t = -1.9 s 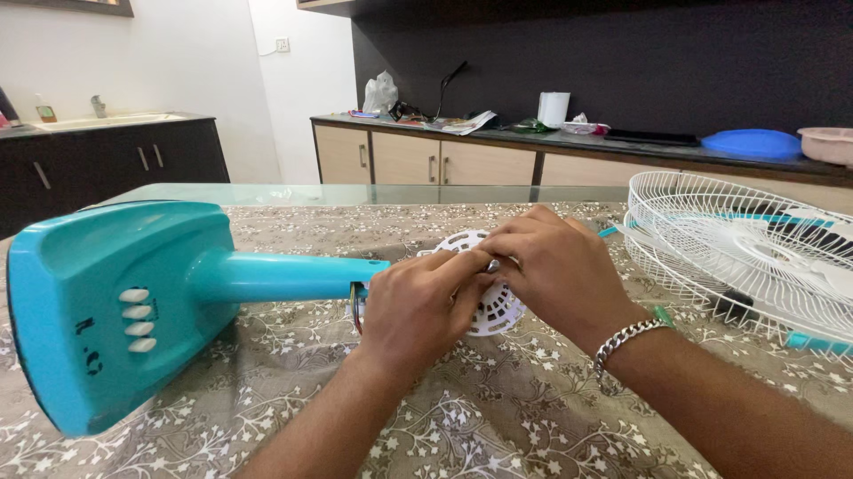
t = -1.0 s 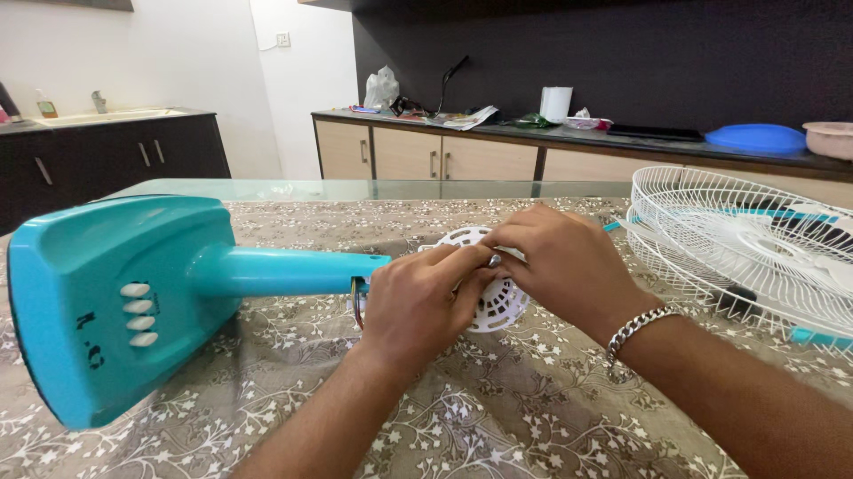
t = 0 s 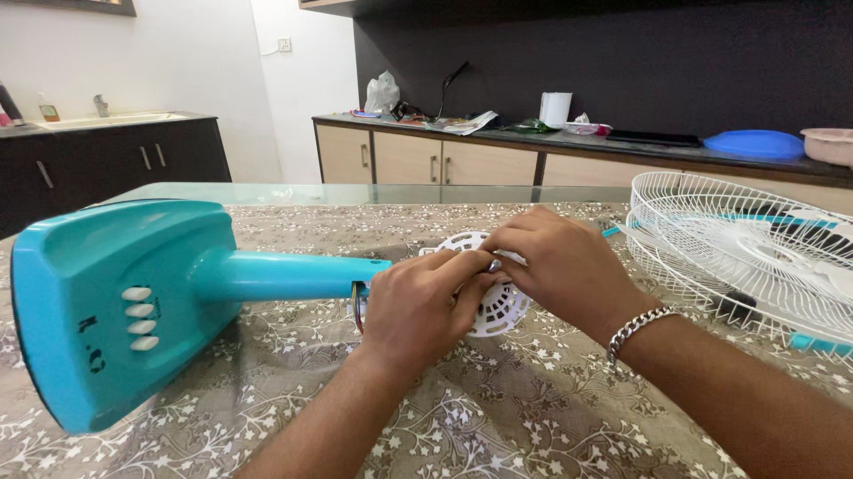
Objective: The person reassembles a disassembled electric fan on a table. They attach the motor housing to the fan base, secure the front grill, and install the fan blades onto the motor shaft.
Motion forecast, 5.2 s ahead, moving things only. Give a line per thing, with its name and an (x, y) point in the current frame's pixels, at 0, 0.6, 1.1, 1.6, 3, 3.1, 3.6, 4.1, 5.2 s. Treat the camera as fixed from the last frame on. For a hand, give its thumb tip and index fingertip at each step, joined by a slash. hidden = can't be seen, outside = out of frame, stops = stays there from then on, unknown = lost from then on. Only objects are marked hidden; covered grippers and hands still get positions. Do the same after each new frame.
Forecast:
white round slotted motor cover: (482, 283) (482, 284) (481, 284) (482, 284) (482, 281) (483, 283) (498, 278) stops
left hand: (489, 278)/(485, 264) (490, 278)/(484, 266) (497, 277)/(486, 264) (497, 276)/(487, 262) (495, 275)/(484, 265) (497, 276)/(484, 266) (507, 258)/(503, 245) (513, 259)/(511, 244) (511, 269)/(500, 260)
right hand: (494, 261)/(493, 251) (490, 263)/(496, 249) (488, 264)/(487, 253) (490, 266)/(490, 247) (483, 346)/(496, 242) (485, 347)/(497, 242) (491, 342)/(513, 245) (497, 340)/(515, 241) (609, 277)/(616, 288)

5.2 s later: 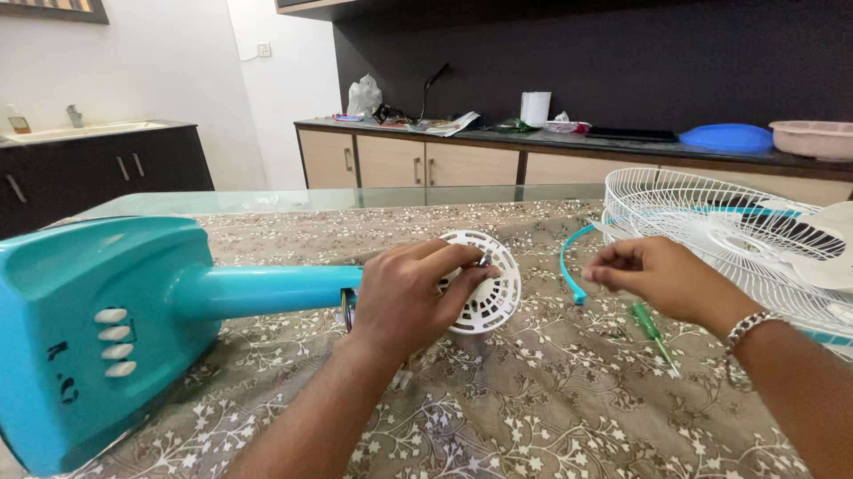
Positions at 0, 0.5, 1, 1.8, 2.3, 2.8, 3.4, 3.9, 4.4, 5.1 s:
right hand: (586, 275)/(593, 286) (598, 334)/(604, 337) (568, 289)/(572, 297) (529, 292)/(547, 299) (570, 404)/(577, 391) (549, 397)/(531, 382) (555, 355)/(543, 360) (523, 277)/(517, 270) (509, 284)/(503, 266) (525, 288)/(518, 271)

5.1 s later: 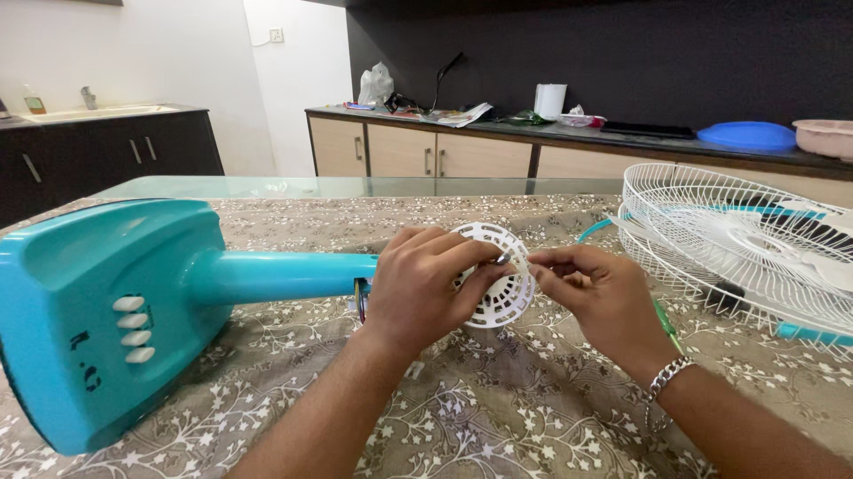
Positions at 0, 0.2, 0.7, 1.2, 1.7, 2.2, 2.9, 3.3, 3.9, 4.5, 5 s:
right hand: (542, 280)/(535, 263) (532, 282)/(529, 262) (514, 285)/(513, 268) (514, 289)/(512, 272) (514, 291)/(515, 277) (579, 255)/(583, 255) (620, 288)/(621, 285) (626, 331)/(638, 332) (600, 295)/(608, 303) (513, 310)/(511, 299) (493, 317)/(504, 303)

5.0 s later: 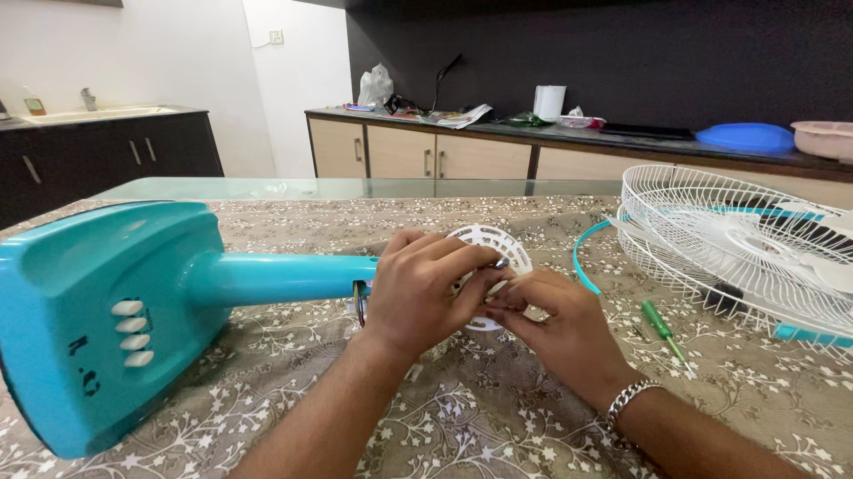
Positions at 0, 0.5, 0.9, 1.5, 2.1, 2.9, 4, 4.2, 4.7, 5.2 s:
green screwdriver: (661, 327) (661, 327) (661, 327) (661, 327) (661, 327) (661, 327) (592, 247) (547, 283) (537, 293) (537, 294)
right hand: (492, 318)/(503, 304) (497, 322)/(500, 305) (494, 320)/(501, 306) (495, 317)/(498, 293) (493, 327)/(502, 312) (518, 302)/(531, 282) (606, 243)/(599, 234) (559, 291)/(560, 269) (542, 301)/(542, 280) (537, 304)/(542, 281)

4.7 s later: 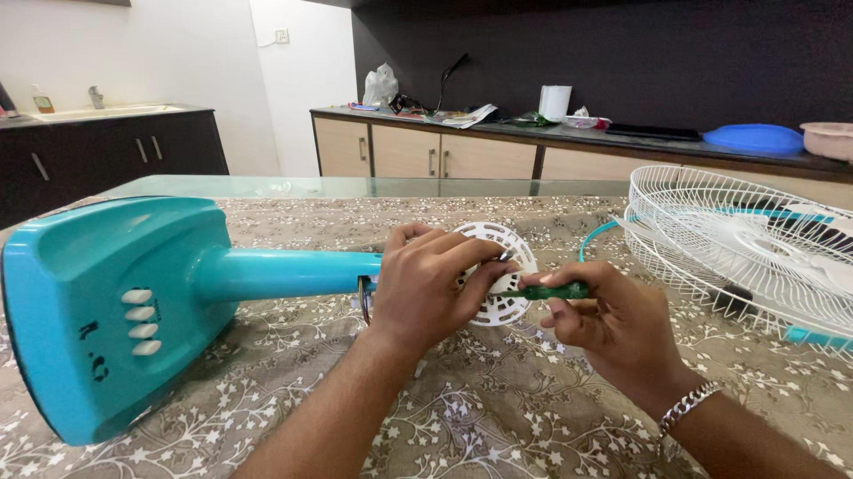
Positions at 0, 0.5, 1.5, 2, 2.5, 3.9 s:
green screwdriver: (546, 293) (546, 293) (518, 283) (504, 273) (524, 265) (503, 285)
left hand: (504, 264)/(495, 259) (503, 265)/(494, 258) (501, 262)/(496, 260) (489, 254)/(492, 244) (496, 251)/(496, 243) (489, 260)/(496, 251)
right hand: (551, 301)/(550, 280) (545, 304)/(550, 280) (526, 303)/(517, 267) (497, 286)/(493, 253) (500, 285)/(500, 238) (492, 316)/(488, 269)

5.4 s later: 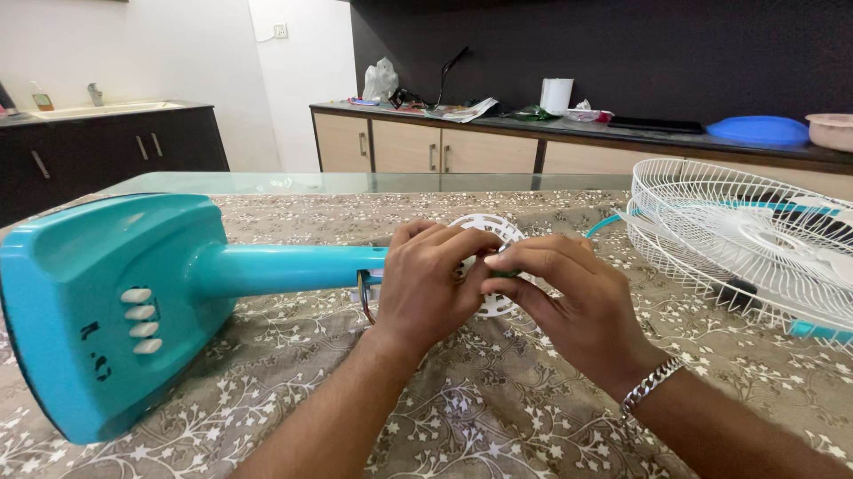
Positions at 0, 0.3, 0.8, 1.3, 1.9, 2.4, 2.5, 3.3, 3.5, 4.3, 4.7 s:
green screwdriver: (504, 273) (498, 282) (511, 273) (578, 227) (572, 241) (571, 243) (570, 241) (569, 242) (566, 242) (551, 240) (553, 248)
right hand: (491, 295)/(497, 261) (497, 303)/(486, 267) (496, 298)/(515, 246) (581, 229)/(592, 209) (565, 245)/(578, 225) (567, 247)/(578, 226) (565, 248)/(574, 225) (564, 250)/(574, 228) (560, 250)/(568, 225) (563, 253)/(554, 215) (553, 260)/(552, 207)

